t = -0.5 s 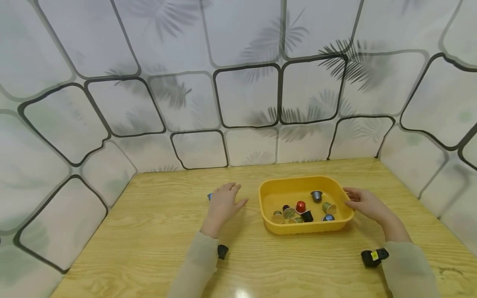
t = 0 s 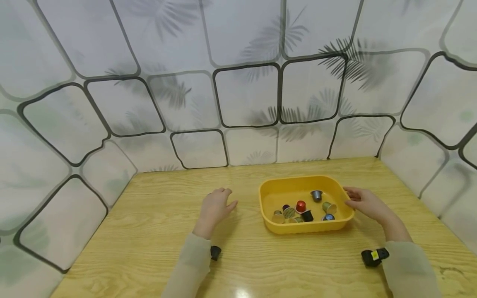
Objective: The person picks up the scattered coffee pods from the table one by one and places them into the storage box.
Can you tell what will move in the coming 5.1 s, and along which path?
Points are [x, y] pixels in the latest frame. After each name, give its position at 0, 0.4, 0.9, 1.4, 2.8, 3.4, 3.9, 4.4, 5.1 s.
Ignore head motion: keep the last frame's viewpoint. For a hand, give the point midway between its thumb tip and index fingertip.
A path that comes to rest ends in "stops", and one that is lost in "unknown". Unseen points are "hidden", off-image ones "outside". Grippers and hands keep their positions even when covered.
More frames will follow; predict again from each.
dark gray-blue coffee pod: hidden hidden hidden hidden [223, 204] [226, 191] [232, 188] [247, 189] [264, 190]
left hand: [234, 198] [230, 200] [227, 202] [226, 206] [224, 205] [228, 190] [234, 187] [249, 188] [266, 188]

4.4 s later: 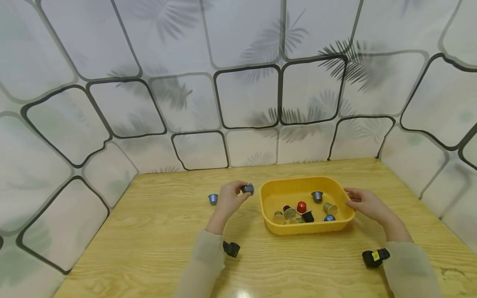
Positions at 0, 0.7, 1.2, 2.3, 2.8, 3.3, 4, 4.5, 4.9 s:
dark gray-blue coffee pod: [247, 190] [265, 191] [275, 191] [276, 198] [276, 202] stops
left hand: [250, 189] [267, 189] [276, 192] [275, 199] stops

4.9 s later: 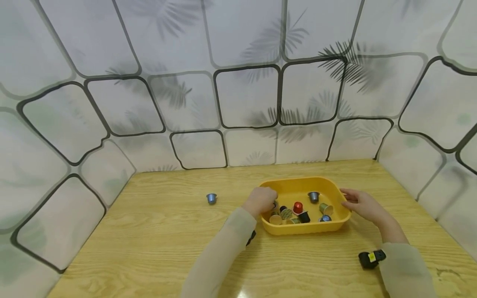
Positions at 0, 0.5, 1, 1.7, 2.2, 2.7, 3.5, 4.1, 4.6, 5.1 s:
left hand: [272, 203] [272, 203] [273, 204] [275, 203] [278, 189] [255, 184] [225, 191] [216, 196] [214, 198] [214, 200]

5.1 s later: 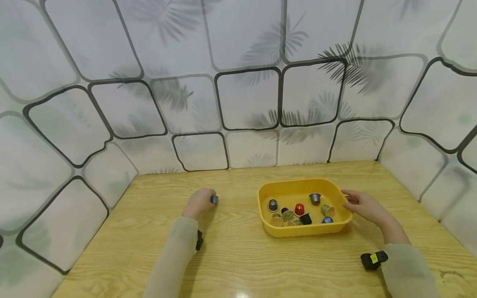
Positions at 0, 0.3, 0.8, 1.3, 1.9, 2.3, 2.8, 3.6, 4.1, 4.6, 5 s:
metallic blue coffee pod: [214, 199] [214, 200] [214, 200] [219, 198] [230, 193] [240, 189] [257, 188] [278, 193] [285, 194] [290, 196] [290, 197]
left hand: [216, 201] [216, 203] [216, 203] [221, 200] [232, 195] [243, 191] [260, 188] [280, 193] [287, 196] [291, 198] [292, 198]

